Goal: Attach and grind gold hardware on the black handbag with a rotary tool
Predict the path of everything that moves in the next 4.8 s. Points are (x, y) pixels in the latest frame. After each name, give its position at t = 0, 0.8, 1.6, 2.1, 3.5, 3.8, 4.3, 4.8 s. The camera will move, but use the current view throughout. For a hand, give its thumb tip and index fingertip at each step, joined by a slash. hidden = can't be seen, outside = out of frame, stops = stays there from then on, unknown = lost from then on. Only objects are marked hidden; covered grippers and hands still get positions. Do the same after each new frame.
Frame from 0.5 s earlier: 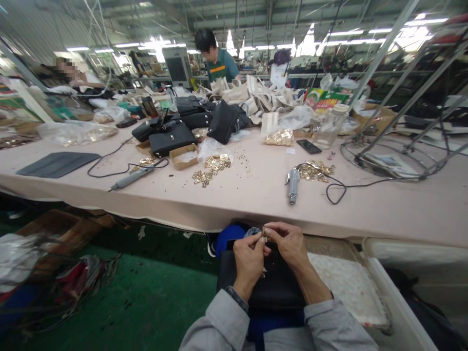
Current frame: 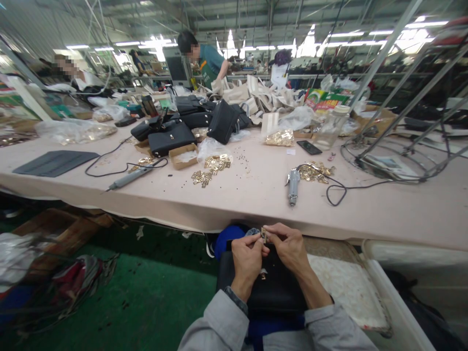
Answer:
grey corded rotary tool: (293, 186) (293, 186) (293, 186) (293, 186) (336, 225) (328, 256) (318, 256) (318, 255)
left hand: (263, 238)/(264, 232) (262, 237)/(264, 238) (265, 238)/(266, 239) (259, 239)/(263, 243) (258, 235)/(260, 237) stops
right hand: (267, 232)/(263, 230) (265, 229)/(262, 231) (263, 231)/(263, 233) (294, 231)/(295, 229) (342, 213)/(338, 212) (327, 241)/(331, 244) (314, 241)/(319, 245) (314, 240)/(317, 244)

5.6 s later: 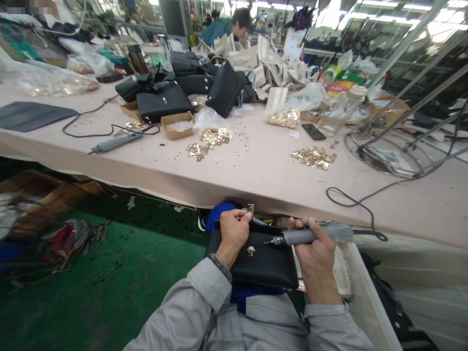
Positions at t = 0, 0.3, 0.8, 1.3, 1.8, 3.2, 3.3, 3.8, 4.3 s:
grey corded rotary tool: (312, 235) (313, 235) (309, 203) (304, 201) stops
left hand: (250, 213)/(253, 214) (250, 213)/(253, 215) (251, 216)/(255, 219) (251, 216)/(255, 219) (251, 215)/(254, 222) (250, 213)/(255, 225) (250, 214)/(255, 224) stops
right hand: (310, 221)/(313, 224) (312, 219)/(316, 224) (305, 187)/(308, 192) (299, 185)/(304, 192) (299, 186)/(301, 191) (294, 186)/(301, 190) (291, 185)/(298, 189) (284, 185)/(292, 191) (287, 186)/(296, 191)

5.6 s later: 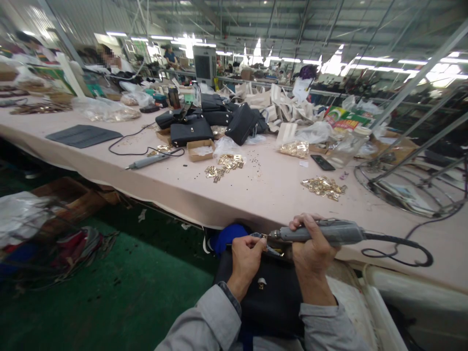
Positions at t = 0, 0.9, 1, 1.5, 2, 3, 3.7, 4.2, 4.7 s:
black handbag: (263, 292) (263, 292) (263, 292) (263, 292) (263, 291) (264, 294) (263, 291) (265, 283) (267, 275)
grey corded rotary tool: (320, 233) (318, 235) (318, 235) (317, 234) (314, 231) (303, 225) (329, 207) (316, 203) (308, 199)
left hand: (265, 239)/(268, 247) (263, 239)/(266, 250) (262, 239)/(266, 249) (263, 239)/(266, 249) (266, 245)/(268, 247) (267, 247)/(270, 256) (265, 243)/(256, 225) (264, 238)/(252, 220) (263, 236)/(253, 219)
right hand: (305, 215)/(315, 221) (304, 217)/(314, 223) (305, 217)/(314, 223) (303, 216)/(314, 222) (295, 214)/(304, 220) (269, 234)/(277, 220) (325, 190)/(328, 198) unknown

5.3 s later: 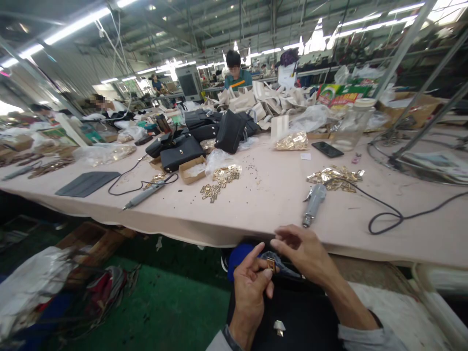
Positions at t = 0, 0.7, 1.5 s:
black handbag: (287, 317) (286, 336) (287, 336)
left hand: (272, 268)/(263, 244) (274, 269)/(269, 268) (277, 270)/(281, 270)
right hand: (277, 238)/(278, 232) (277, 259)/(275, 264) (278, 255)/(277, 263)

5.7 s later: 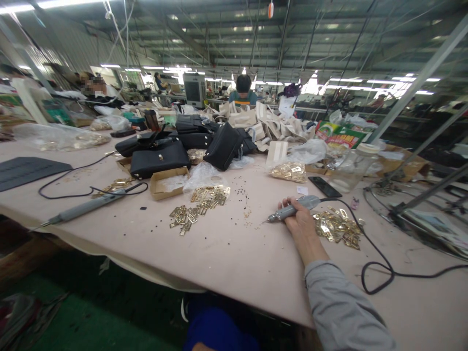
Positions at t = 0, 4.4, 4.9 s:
grey corded rotary tool: (294, 209) (309, 210) (309, 210)
right hand: (289, 199)/(295, 199) (308, 193)/(309, 201) (307, 193)/(309, 202)

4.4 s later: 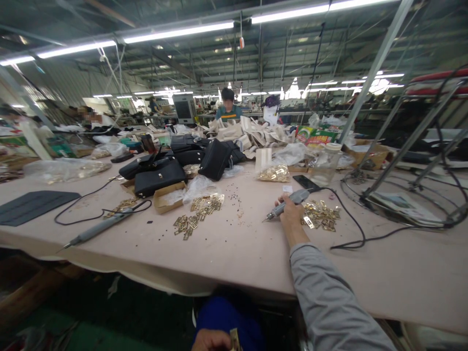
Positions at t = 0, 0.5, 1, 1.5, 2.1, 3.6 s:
grey corded rotary tool: (288, 204) (288, 204) (288, 204) (295, 205) (302, 329) outside
right hand: (285, 190)/(288, 197) (284, 190)/(288, 198) (284, 190)/(288, 197) (291, 189)/(297, 192) (278, 311)/(288, 293) outside

